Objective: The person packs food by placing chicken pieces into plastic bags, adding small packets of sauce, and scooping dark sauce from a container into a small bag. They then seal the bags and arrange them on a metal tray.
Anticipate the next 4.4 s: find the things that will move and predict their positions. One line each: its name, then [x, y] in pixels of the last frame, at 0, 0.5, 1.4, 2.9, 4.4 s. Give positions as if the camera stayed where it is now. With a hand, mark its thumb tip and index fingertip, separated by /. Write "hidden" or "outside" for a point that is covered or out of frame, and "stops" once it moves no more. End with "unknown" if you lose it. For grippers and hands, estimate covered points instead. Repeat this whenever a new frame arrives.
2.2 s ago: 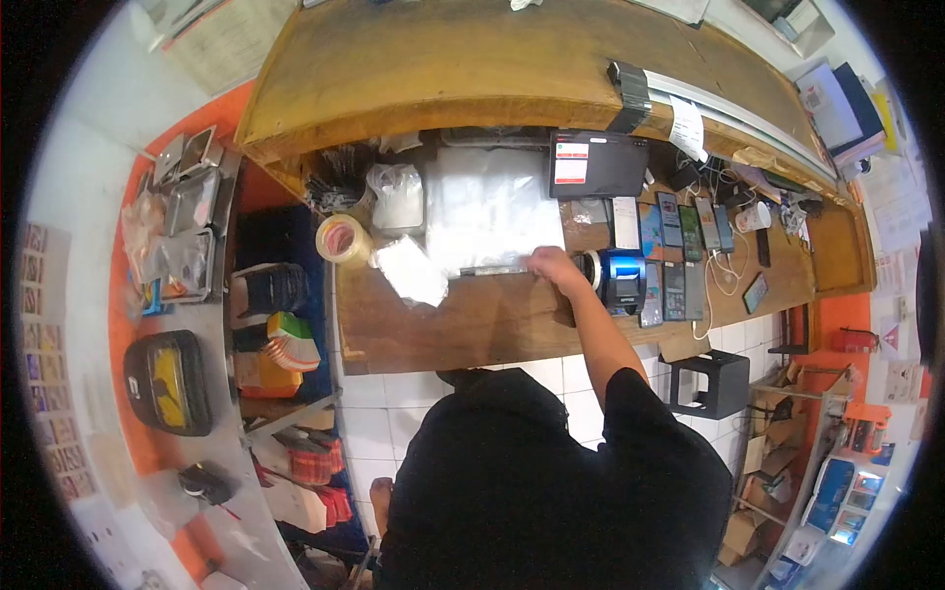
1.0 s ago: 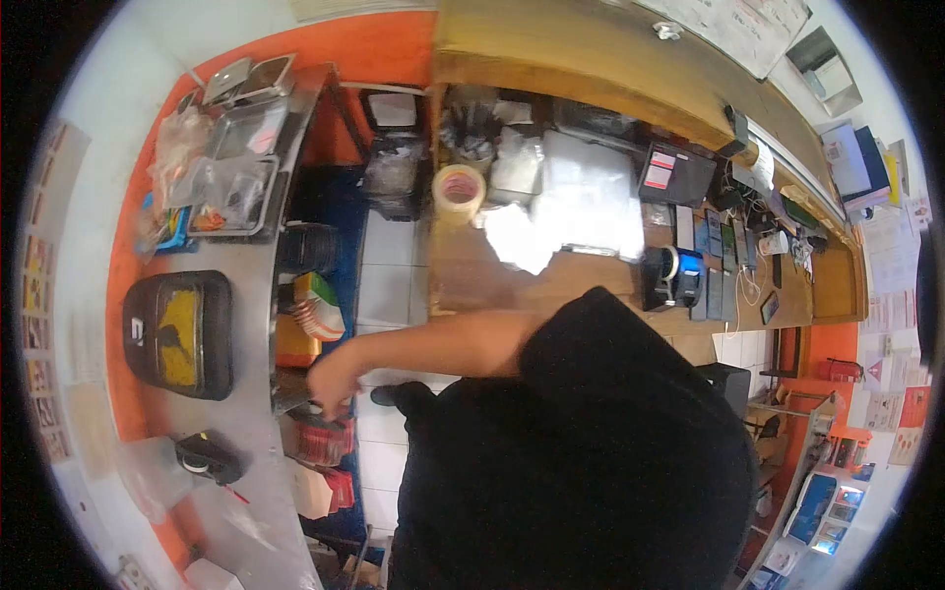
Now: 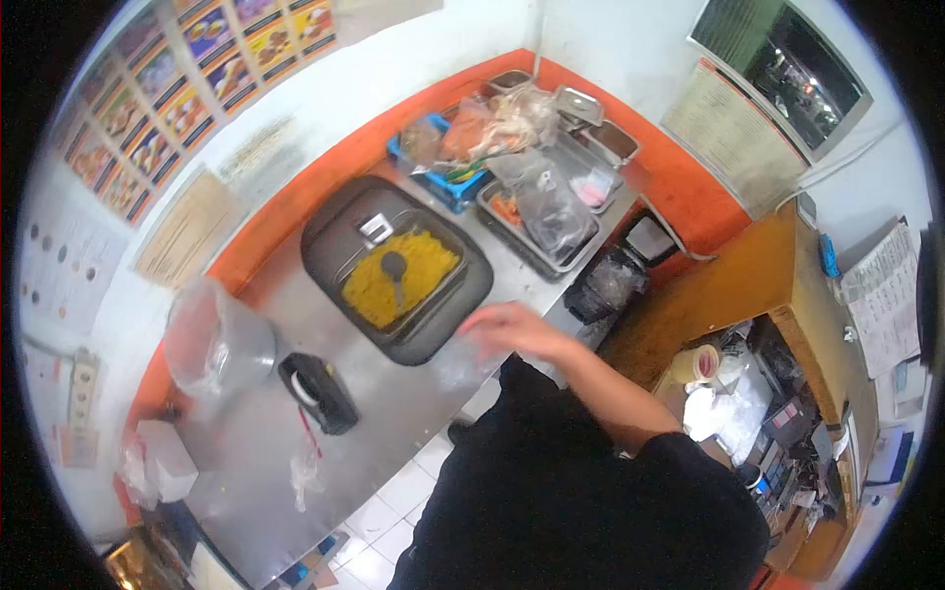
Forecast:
small clear plastic bag: [465, 358] hidden hidden [595, 171] hidden
large steel lid: [579, 105] [581, 102] [612, 146] stops
oil-stained clear bag of orange sauce packets: [520, 115] [520, 115] [520, 115] [520, 115] [544, 42]
left hand: [441, 478]/[441, 484] [507, 388]/[503, 398] [553, 334]/[551, 343] [587, 170]/[583, 172] [562, 171]/[564, 168]
right hand: [481, 342]/[463, 336] [602, 107]/[600, 105] [616, 139]/[618, 138] [520, 80]/[520, 83] [550, 11]/[541, 9]

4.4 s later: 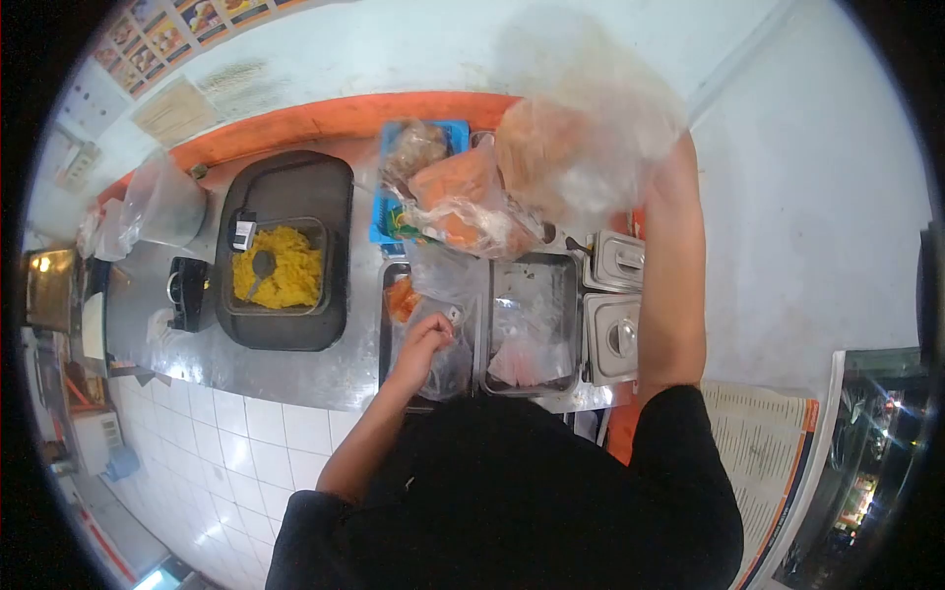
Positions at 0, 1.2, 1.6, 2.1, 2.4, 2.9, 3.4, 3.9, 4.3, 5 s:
oil-stained clear bag of orange sauce packets: [583, 145] [563, 325] stops
translucent bag of dark packets: [443, 327] [443, 327] [447, 329] [410, 333] [368, 358] [278, 401] [271, 375] [276, 365] stops
black-handled scissors: hidden hidden hidden hidden hidden [402, 369] [402, 369] [404, 375] [452, 345] hidden
small bunch of orange sauce packets: [402, 299] [402, 299] [402, 299] [402, 299] [402, 299] [374, 314] [441, 291] stops
left hand: [445, 338]/[448, 338] [408, 274]/[405, 263] [452, 328]/[441, 317] [413, 373]/[400, 378] [377, 398]/[366, 409] [280, 435]/[281, 454] [281, 394]/[274, 410] [290, 372]/[283, 377] [298, 368]/[291, 369] [313, 384]/[300, 369]
right hand: [635, 92]/[628, 77] [595, 312]/[594, 291] [613, 308]/[611, 294] [617, 314]/[614, 301] [647, 363]/[662, 340] [395, 314]/[385, 305] [416, 343]/[423, 329] [402, 359]/[415, 348] [443, 326]/[460, 321] [491, 349]/[509, 344]

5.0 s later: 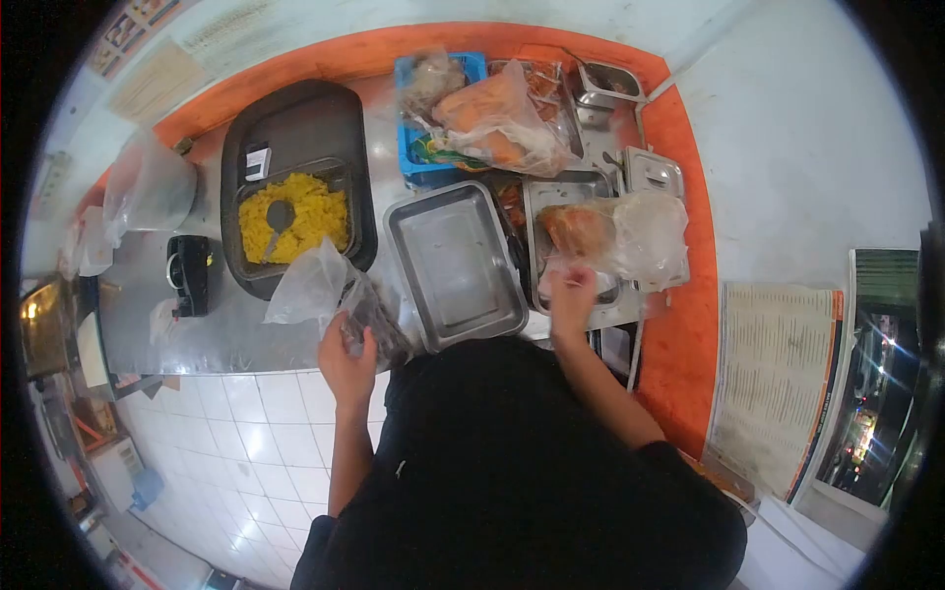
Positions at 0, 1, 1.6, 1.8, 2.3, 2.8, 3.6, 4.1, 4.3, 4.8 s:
oil-stained clear bag of orange sauce packets: [616, 235] [585, 214] [451, 265] [441, 275] [437, 245] [430, 221] [470, 209] [469, 209] [461, 195] [419, 206]
translucent bag of dark packets: [340, 302] [312, 294] stops
left hand: [367, 329]/[349, 315] [475, 288]/[475, 268] [422, 312]/[423, 318] [415, 295]/[416, 301] [398, 234]/[394, 243] [419, 188]/[416, 185] [397, 219]/[405, 211] [390, 204]/[400, 191] [395, 198]/[406, 182] [353, 186]/[356, 178]
right hand: [550, 262]/[564, 257] [643, 200]/[638, 177] [489, 320]/[491, 296] [493, 307]/[493, 286] [471, 266]/[481, 235] [448, 235]/[447, 213] [512, 175]/[513, 168] [508, 181]/[512, 170] [468, 204]/[480, 172] [437, 186]/[441, 167]

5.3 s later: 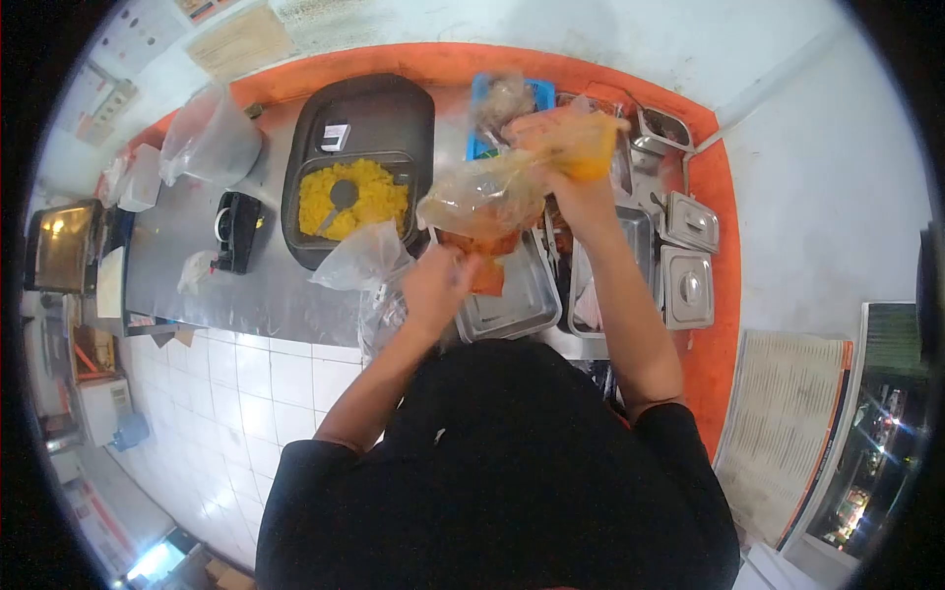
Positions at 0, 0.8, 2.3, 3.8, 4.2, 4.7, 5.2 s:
oil-stained clear bag of orange sauce packets: [509, 184] [639, 164] [604, 387] hidden hidden hidden hidden
white translucent bag of orange packets: [554, 124] [554, 124] [554, 124] [565, 147] [558, 152] [512, 143] [518, 146]
clear plastic scrap: hidden hidden hidden hidden hidden [586, 155] [603, 140]
left hand: [470, 264]/[455, 257] [523, 252]/[530, 230] [563, 225]/[562, 220] [585, 192]/[595, 171] [558, 135]/[559, 130] [498, 121]/[493, 124] [501, 121]/[496, 130]
right hand: [540, 163]/[544, 140] [716, 202]/[729, 189] [653, 410]/[659, 409] [611, 248]/[624, 228] [620, 201]/[625, 186] [594, 170]/[604, 156] [609, 158]/[612, 153]

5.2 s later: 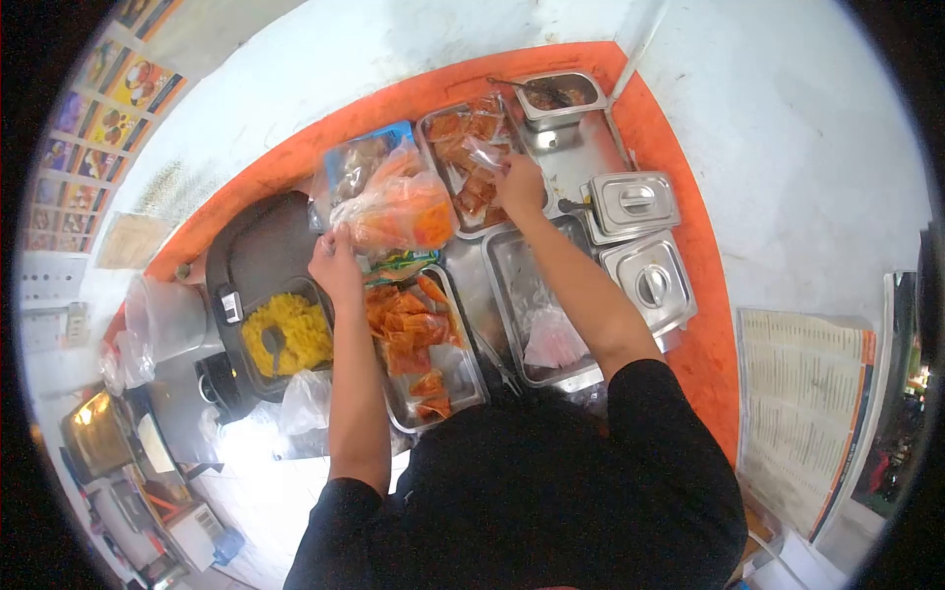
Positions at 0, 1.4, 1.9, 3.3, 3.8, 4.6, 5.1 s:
translucent bag of dark packets: [307, 407] [307, 407] [307, 407] [346, 445] [502, 333] [536, 277] [536, 277]
white translucent bag of orange packets: [399, 209] [413, 211] [456, 158] [471, 160] stops
left hand: [342, 226]/[348, 232] [366, 226]/[366, 224] [467, 107]/[459, 105] [332, 478]/[331, 461] [546, 409]/[572, 408] [385, 360]/[375, 338] [411, 407]/[405, 392]
right hand: [500, 173]/[502, 164] [452, 217]/[456, 205] [495, 184]/[490, 179] [362, 457]/[338, 432] [529, 379]/[536, 352] [526, 394]/[518, 383] [434, 351]/[421, 330]

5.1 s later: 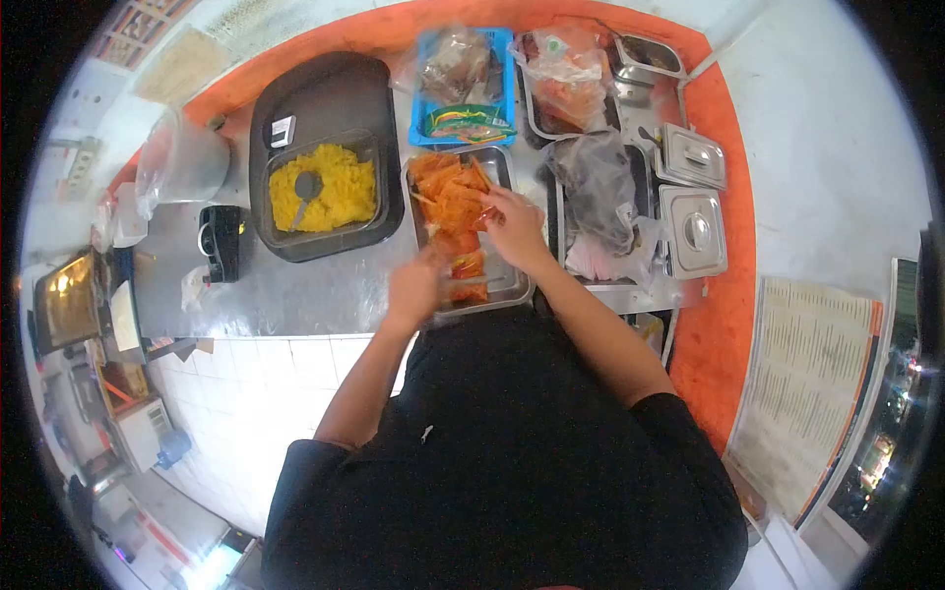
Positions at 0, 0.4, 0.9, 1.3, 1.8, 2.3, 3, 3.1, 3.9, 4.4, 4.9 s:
small clear plastic bag: hidden [455, 259] [471, 254] [495, 258] [519, 256] [528, 237] [458, 191] [458, 186] [434, 284] stops
steel tray with pink packets: [602, 215] [602, 215] [602, 215] [602, 215] [602, 215] [602, 215] [602, 215] [602, 215] [602, 215] [602, 215] [578, 216]
left hand: [449, 277]/[447, 260] [453, 263]/[453, 255] [434, 252]/[422, 236] [472, 266]/[475, 248] [497, 268]/[496, 263] [523, 242]/[517, 245] [443, 199]/[441, 203] [444, 194]/[441, 199] [419, 274]/[420, 283] [416, 268]/[409, 282] [420, 263]/[410, 274]
right hand: [491, 223]/[485, 199] [515, 254]/[518, 235] [496, 260]/[498, 243] [517, 275]/[516, 263] [539, 263]/[545, 244] [641, 90]/[639, 90] [606, 94]/[609, 94] [602, 95]/[605, 96] [624, 299]/[622, 297] [603, 286]/[628, 287] [523, 321]/[564, 298]

